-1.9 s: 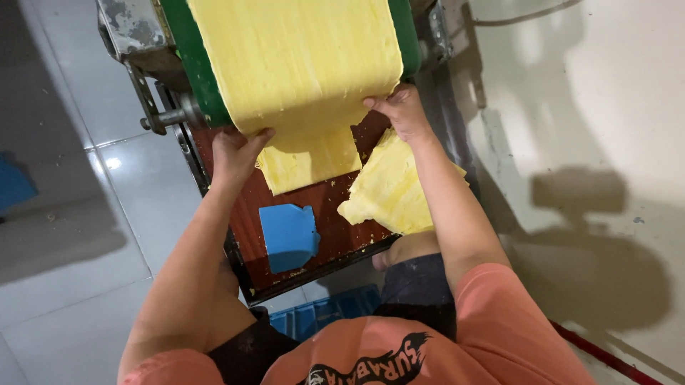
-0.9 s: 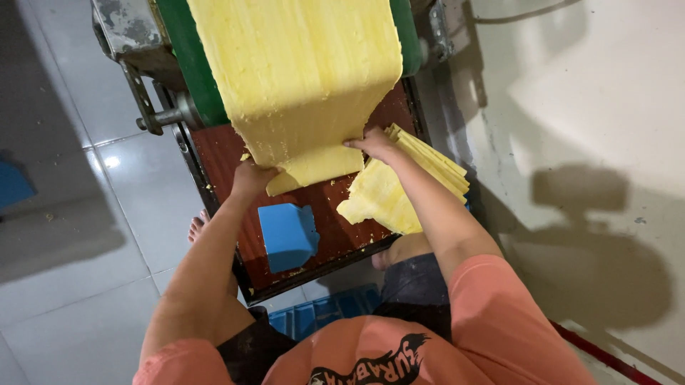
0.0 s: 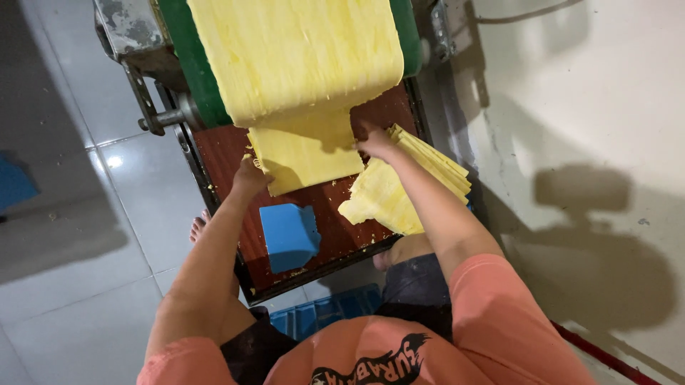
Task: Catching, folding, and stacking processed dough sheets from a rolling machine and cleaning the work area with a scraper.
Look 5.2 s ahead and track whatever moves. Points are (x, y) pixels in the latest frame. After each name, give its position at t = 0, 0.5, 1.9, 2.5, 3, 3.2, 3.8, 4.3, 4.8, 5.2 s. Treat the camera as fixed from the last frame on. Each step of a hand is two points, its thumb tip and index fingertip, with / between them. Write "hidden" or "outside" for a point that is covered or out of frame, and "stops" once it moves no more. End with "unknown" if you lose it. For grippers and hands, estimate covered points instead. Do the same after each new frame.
left hand: (271, 187)/(253, 174) (284, 134)/(263, 126) (287, 188)/(273, 185) (282, 188)/(263, 188) (275, 137)/(247, 111) (281, 131)/(264, 113) (285, 136)/(276, 148) (284, 164)/(281, 159) (282, 182)/(272, 185) (268, 170)/(263, 173)
right hand: (347, 148)/(359, 120) (361, 106)/(367, 88) (352, 176)/(367, 163) (345, 172)/(359, 152) (353, 115)/(367, 80) (361, 104)/(378, 104) (365, 130)/(366, 109) (354, 154)/(363, 138) (354, 163)/(363, 147) (346, 166)/(362, 146)

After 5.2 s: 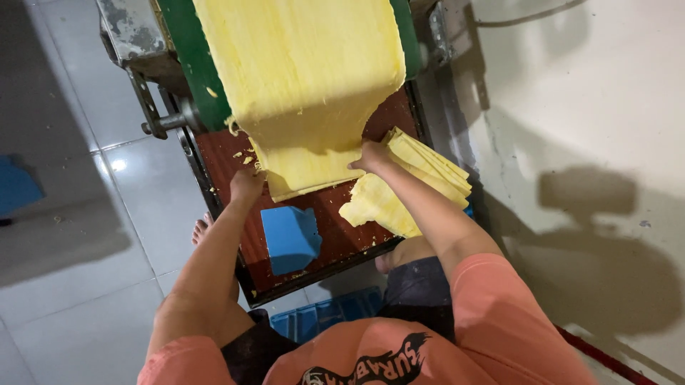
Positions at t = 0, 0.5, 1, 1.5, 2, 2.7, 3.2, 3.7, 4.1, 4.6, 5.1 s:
left hand: (269, 174)/(264, 177) (268, 155)/(249, 143) (278, 132)/(268, 117) (289, 140)/(268, 168) (287, 170)/(280, 172) (288, 194)/(277, 195) (275, 188)/(251, 172) (287, 140)/(270, 119) (281, 141)/(275, 126) (289, 154)/(271, 161) (288, 181)/(277, 185)
right hand: (346, 169)/(362, 149) (349, 146)/(372, 139) (363, 110)/(370, 94) (359, 133)/(360, 111) (353, 156)/(359, 139) (351, 169)/(362, 170) (357, 147)/(371, 124) (366, 106)/(374, 91) (364, 115)/(369, 99) (358, 144)/(360, 129) (353, 171)/(364, 158)

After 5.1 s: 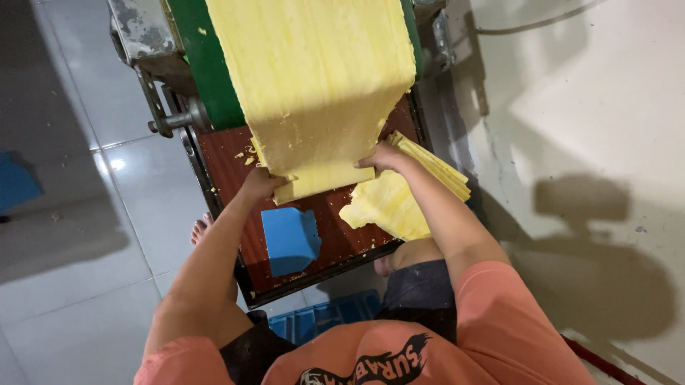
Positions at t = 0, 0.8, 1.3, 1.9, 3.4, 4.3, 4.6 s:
left hand: (287, 180)/(277, 185) (278, 186)/(268, 181) (290, 142)/(250, 117) (284, 142)/(279, 142) (283, 186)/(276, 201) (291, 138)/(274, 135) (289, 145)/(273, 155)
right hand: (353, 171)/(364, 159) (357, 166)/(360, 143) (358, 117)/(369, 92) (359, 128)/(365, 114) (350, 173)/(364, 159) (359, 115)/(397, 125) (354, 127)/(363, 97)

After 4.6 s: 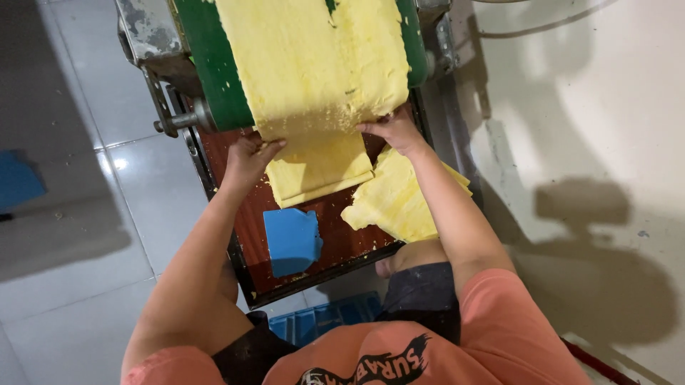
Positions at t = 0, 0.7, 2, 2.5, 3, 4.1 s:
left hand: (293, 145)/(276, 156) (291, 179)/(272, 185) (280, 147)/(244, 111) (287, 142)/(281, 145) (285, 162)/(264, 178) (287, 194)/(277, 197)
right hand: (357, 128)/(366, 99) (349, 170)/(365, 154) (359, 127)/(366, 98) (388, 114)/(392, 106) (369, 132)/(370, 120) (352, 158)/(364, 154)

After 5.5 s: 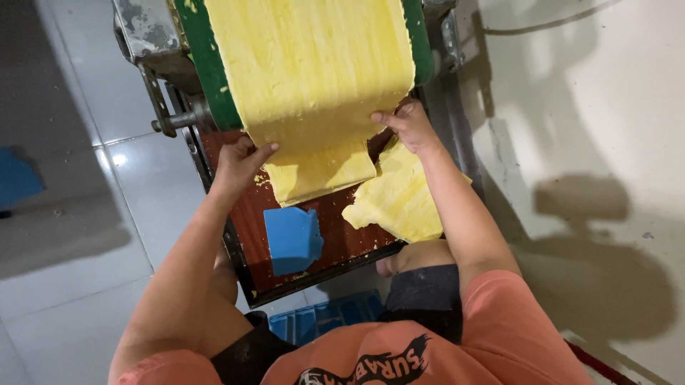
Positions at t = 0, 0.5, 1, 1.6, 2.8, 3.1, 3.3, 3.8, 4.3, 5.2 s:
left hand: (275, 150)/(263, 161) (287, 170)/(271, 184) (289, 192)/(279, 201) (286, 192)/(276, 206) (289, 143)/(276, 164) (292, 162)/(271, 178) (290, 175)/(275, 182) (287, 173)/(277, 181) (288, 190)/(274, 204) (285, 145)/(273, 135)
right hand: (372, 117)/(404, 119) (363, 149)/(366, 133) (358, 168)/(375, 162) (352, 165)/(370, 154) (367, 133)/(369, 116) (352, 142)/(371, 145) (351, 152)/(370, 154) (359, 152)/(368, 151) (360, 171)/(375, 172) (375, 111)/(395, 115)

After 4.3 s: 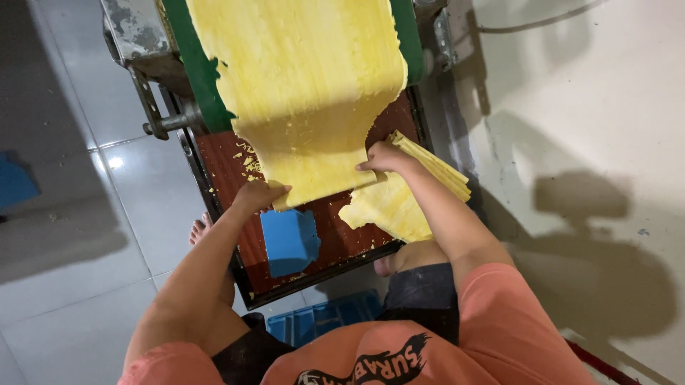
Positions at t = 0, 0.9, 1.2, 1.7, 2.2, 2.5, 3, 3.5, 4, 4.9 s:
long yellow dough sheet: (306, 91) (306, 90) (305, 91) (305, 93) (305, 102) (315, 150) (312, 158) (319, 160) (323, 169) (313, 310)
left hand: (287, 190)/(273, 204) (283, 145)/(271, 135) (276, 153)/(265, 166) (285, 157)/(279, 156) (290, 175)/(279, 175) (286, 178)/(277, 183) (291, 166)/(263, 175) (282, 151)/(275, 185) (283, 122)/(277, 133) (244, 324)/(263, 300)
right hand: (358, 170)/(374, 171) (373, 110)/(393, 114) (370, 118)/(401, 125) (362, 127)/(371, 117) (358, 154)/(387, 151) (351, 155)/(369, 153) (342, 147)/(366, 133) (348, 141)/(354, 143) (346, 131)/(350, 136) (369, 302)/(379, 292)

